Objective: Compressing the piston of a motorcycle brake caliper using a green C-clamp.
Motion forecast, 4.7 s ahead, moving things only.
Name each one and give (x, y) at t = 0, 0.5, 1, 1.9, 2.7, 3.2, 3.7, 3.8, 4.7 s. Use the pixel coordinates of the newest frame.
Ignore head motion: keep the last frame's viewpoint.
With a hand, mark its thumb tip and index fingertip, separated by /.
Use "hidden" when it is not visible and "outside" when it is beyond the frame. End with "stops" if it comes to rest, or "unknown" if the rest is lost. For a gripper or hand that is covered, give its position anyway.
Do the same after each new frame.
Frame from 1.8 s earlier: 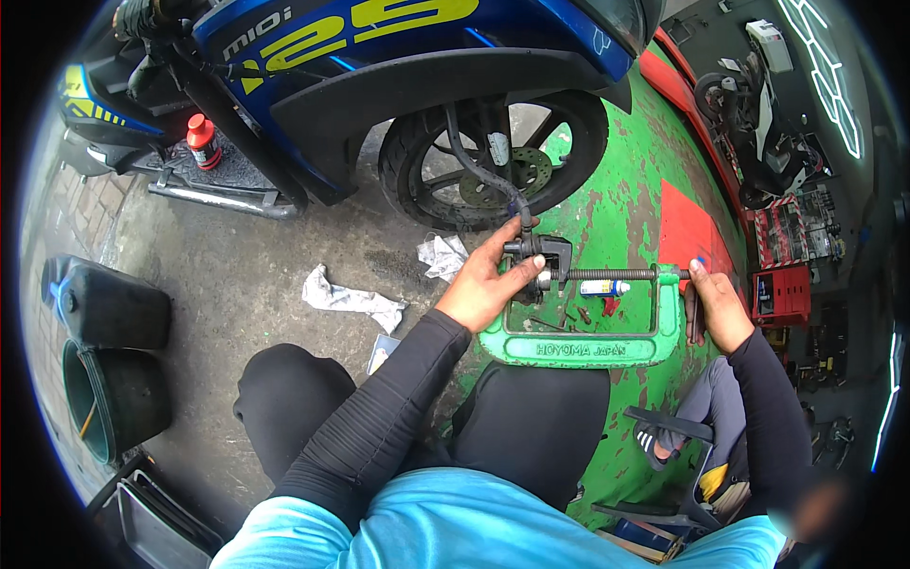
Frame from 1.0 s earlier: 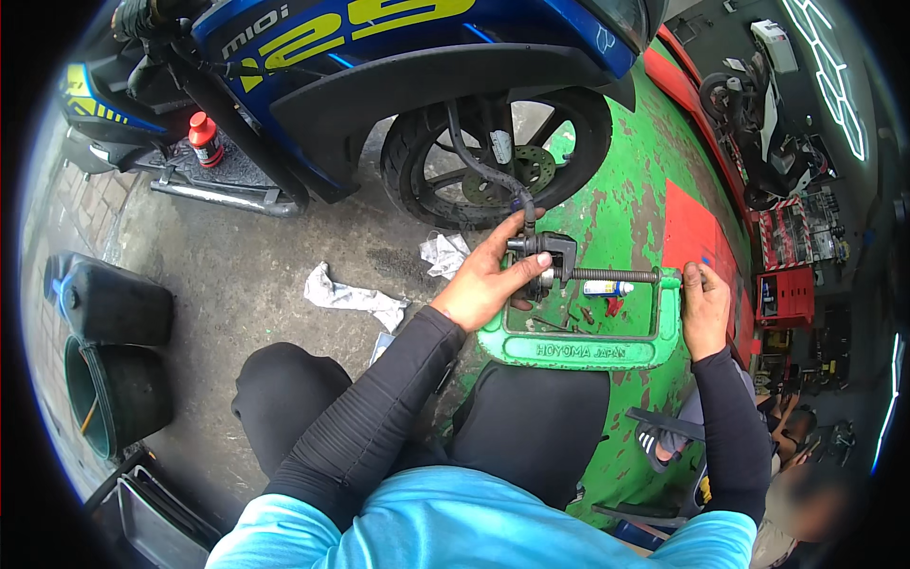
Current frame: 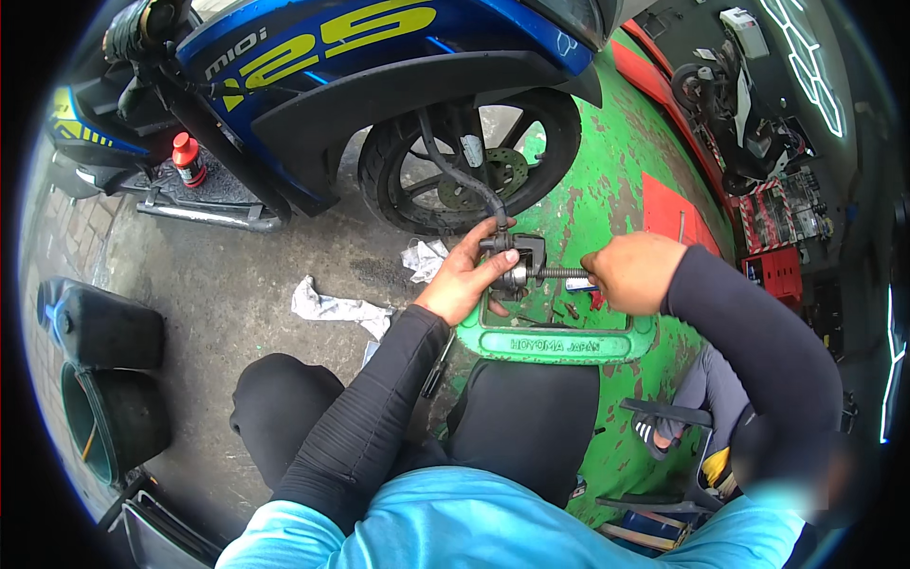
green C-clamp: (556, 344) (563, 338) (569, 342) (567, 341) (541, 285) (545, 284) (552, 299) (555, 300) (560, 319)
black brake caliper: (516, 263) (520, 262) (524, 261) (520, 263) (492, 246) (493, 244) (497, 252) (500, 254) (507, 260)
left hand: (514, 256)/(509, 222) (521, 255)/(510, 216) (525, 259)/(514, 214) (522, 255)/(513, 217) (481, 231)/(486, 232) (480, 231)/(484, 234) (489, 236)/(489, 227) (494, 239)/(495, 227) (499, 244)/(507, 219)
right hand: (604, 292)/(611, 281) (593, 290)/(596, 271) (594, 288)/(600, 261) (608, 287)/(605, 261) (579, 236)/(572, 219) (569, 225)/(573, 209) (573, 262)/(574, 234) (584, 246)/(575, 211) (583, 262)/(585, 249)

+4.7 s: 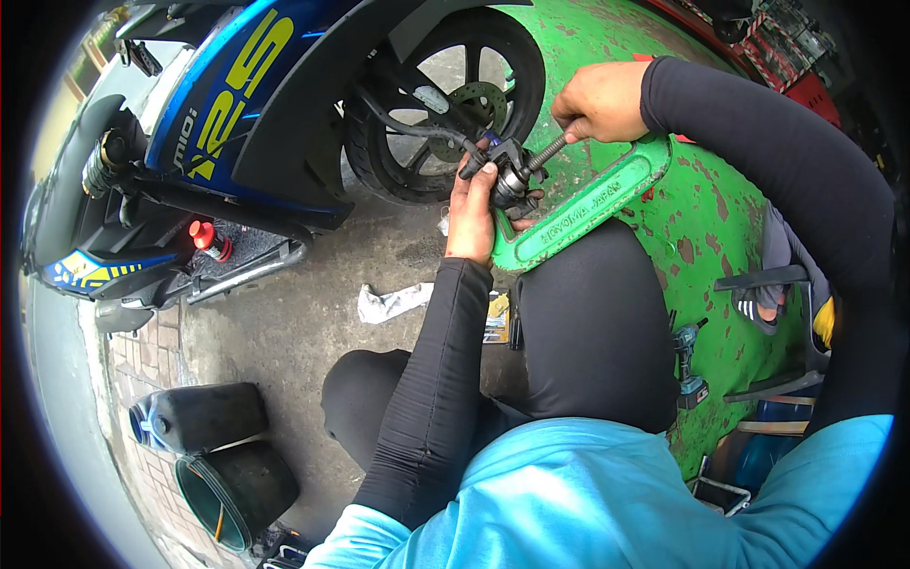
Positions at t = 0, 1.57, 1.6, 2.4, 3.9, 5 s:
left hand: (488, 163)/(492, 140) (506, 173)/(503, 145) (507, 173)/(503, 145) (511, 173)/(507, 150) (501, 193)/(496, 159) (501, 189)/(496, 157)
right hand: (577, 140)/(574, 129) (589, 160)/(589, 141) (589, 162)/(589, 143) (578, 151)/(582, 129) (671, 79)/(653, 97) (676, 110)/(660, 82)

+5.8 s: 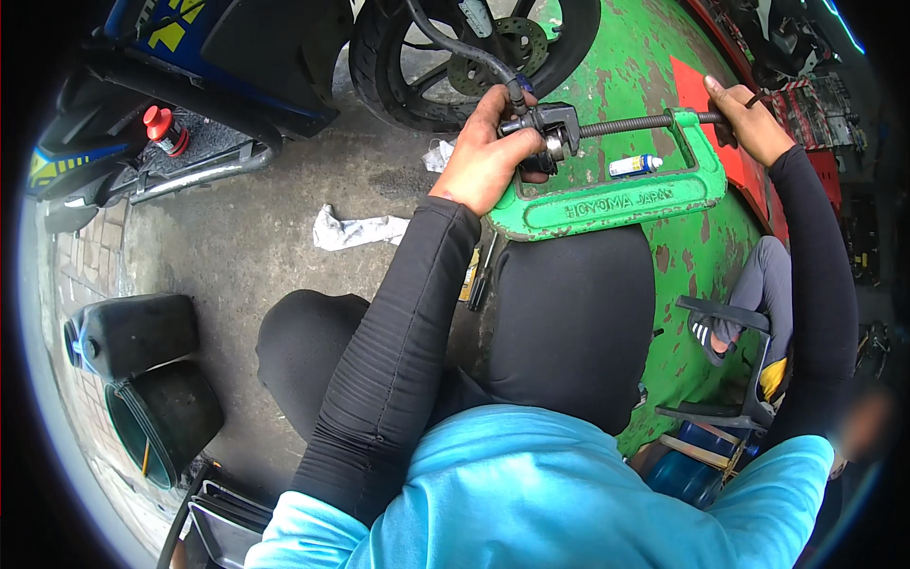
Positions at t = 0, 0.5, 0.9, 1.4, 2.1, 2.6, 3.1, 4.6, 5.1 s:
green C-clamp: (613, 202) (610, 199) (602, 199) (593, 199) (593, 207) (592, 204) (598, 203) stops
left hand: (534, 141)/(535, 103) (528, 142)/(531, 104) (524, 135)/(522, 102) (516, 132)/(519, 105) (518, 134)/(519, 102) (521, 136)/(524, 101) (523, 131)/(522, 82) stops
right hand: (706, 79)/(721, 124) (723, 93)/(713, 134) (722, 121)/(709, 109) (717, 109)/(697, 95) (721, 131)/(712, 113) (727, 108)/(710, 112) (735, 126)/(738, 139) (707, 119)/(702, 125) (737, 142)/(725, 100)

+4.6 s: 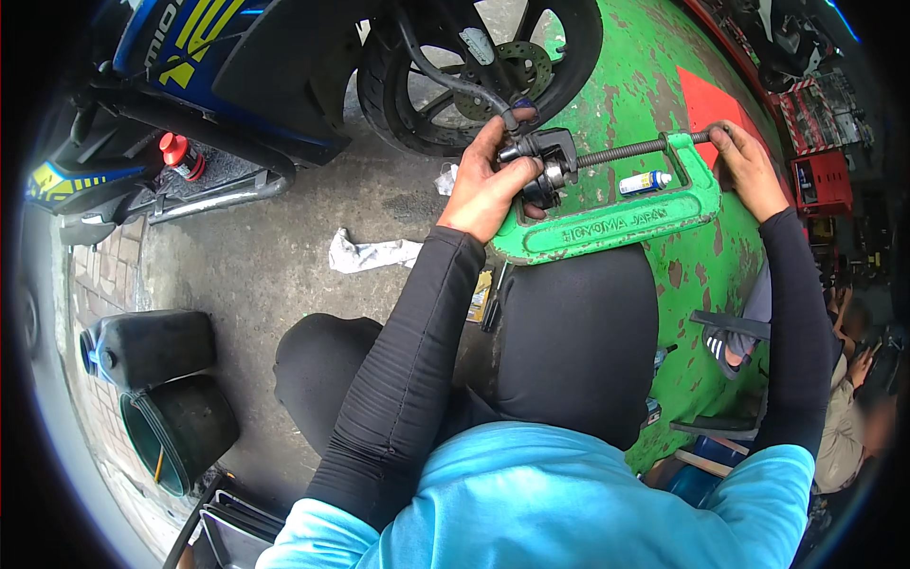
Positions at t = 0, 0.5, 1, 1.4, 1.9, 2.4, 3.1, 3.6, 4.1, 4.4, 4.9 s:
green C-clamp: (613, 225) (609, 225) (611, 225) (605, 219) (604, 215) (603, 215) (615, 207) (624, 158) (635, 142) (625, 138) (619, 136)
black brake caliper: (543, 165) (539, 164) (541, 164) (536, 161) (538, 162) (535, 161) (523, 168) (538, 146) (546, 142) stops
left hand: (532, 168)/(532, 114) (527, 163)/(526, 113) (531, 158)/(527, 110) (530, 156)/(526, 113) (531, 159)/(528, 118) (529, 163)/(524, 118) (502, 156)/(518, 125) (518, 126)/(558, 130) (513, 123)/(568, 124) stops
right hand: (710, 134)/(706, 141) (740, 157)/(727, 114) (728, 100)/(732, 130) (707, 58)/(724, 116) (692, 63)/(725, 113) (687, 72)/(719, 115) (713, 99)/(699, 65) outside outside outside (704, 1)/outside

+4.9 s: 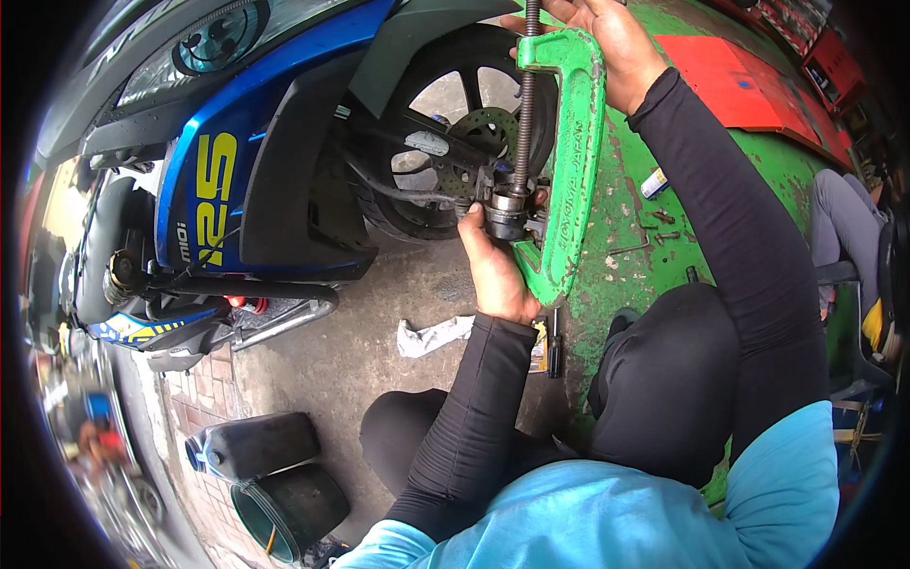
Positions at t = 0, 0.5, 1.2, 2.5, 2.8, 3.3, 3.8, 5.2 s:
green C-clamp: (573, 171) (581, 172) (583, 183) (600, 200) (599, 209) (575, 213) (578, 231) (605, 147)
black brake caliper: (505, 208) (507, 209) (509, 212) (511, 197) (513, 198) (507, 202) (519, 191) (511, 177)
left hand: (473, 206)/(522, 182) (474, 204)/(531, 179) (472, 210)/(522, 191) (476, 203)/(522, 184) (477, 206)/(498, 172) (471, 215)/(495, 166) (486, 205)/(489, 153) (468, 176)/(505, 168)
right hand: outside outside/(514, 16) (515, 97)/(519, 89) (542, 70)/(500, 66) (535, 77)/(489, 70) (509, 83)/(472, 64) outside outside

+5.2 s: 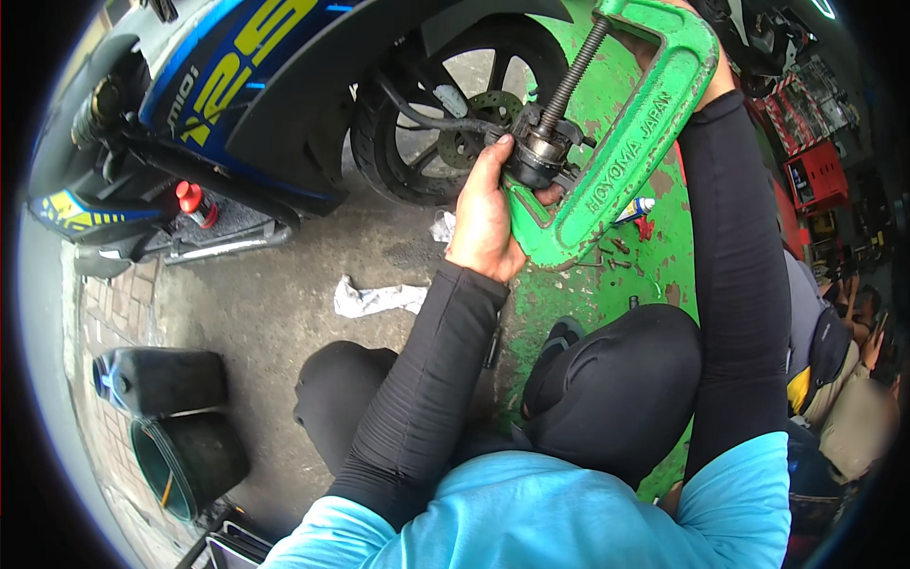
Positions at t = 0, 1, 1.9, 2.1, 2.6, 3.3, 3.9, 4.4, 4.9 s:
green C-clamp: (628, 154) (617, 158) (609, 162) (610, 164) (610, 166) (615, 183) (616, 207) (622, 232) (628, 220)
black brake caliper: (537, 151) (535, 163) (533, 167) (533, 167) (532, 168) (537, 174) (540, 180) (534, 184) (520, 189)
left hand: (501, 136)/(533, 142) (509, 145)/(533, 154) (503, 150)/(537, 155) (503, 150)/(537, 156) (504, 148)/(538, 151) (512, 151)/(540, 152) (530, 157)/(545, 165) (531, 169)/(511, 147) (495, 162)/(511, 175)
right hand: outside outside outside outside outside outside (660, 40)/(668, 38) (678, 74)/(671, 63) (688, 25)/(685, 49)

